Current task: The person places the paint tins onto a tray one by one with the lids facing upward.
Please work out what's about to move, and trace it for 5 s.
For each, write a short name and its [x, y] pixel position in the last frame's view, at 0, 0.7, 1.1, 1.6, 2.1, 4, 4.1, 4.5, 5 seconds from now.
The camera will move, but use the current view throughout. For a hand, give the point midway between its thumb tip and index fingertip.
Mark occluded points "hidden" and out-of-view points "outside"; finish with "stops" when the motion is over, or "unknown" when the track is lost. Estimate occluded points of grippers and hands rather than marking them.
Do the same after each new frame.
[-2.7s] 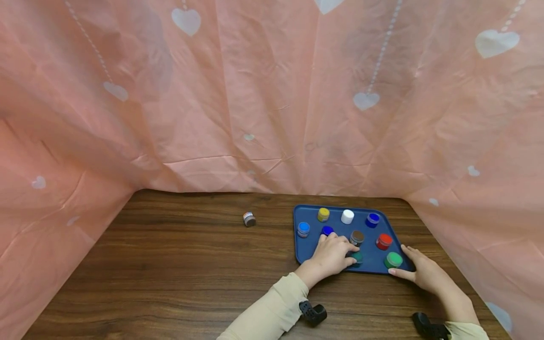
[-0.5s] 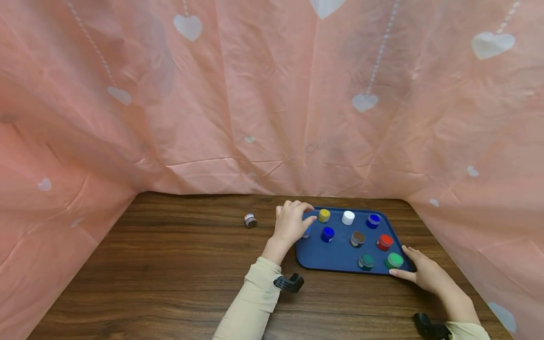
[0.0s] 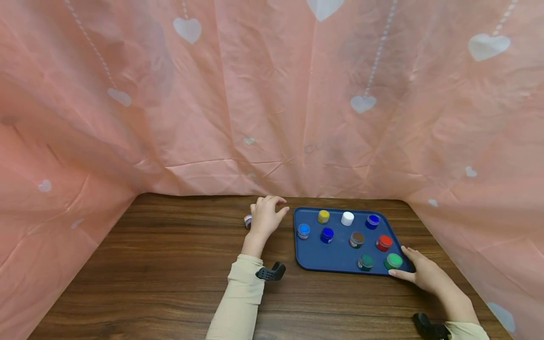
brown paint tin: [248, 221] [248, 221] [248, 221] [252, 219] [254, 217] [281, 211] [286, 211] [305, 218] [322, 228]
left hand: [293, 205] [260, 205] [253, 213] [259, 218] [262, 219] [290, 210] [294, 211] [312, 219] [329, 231]

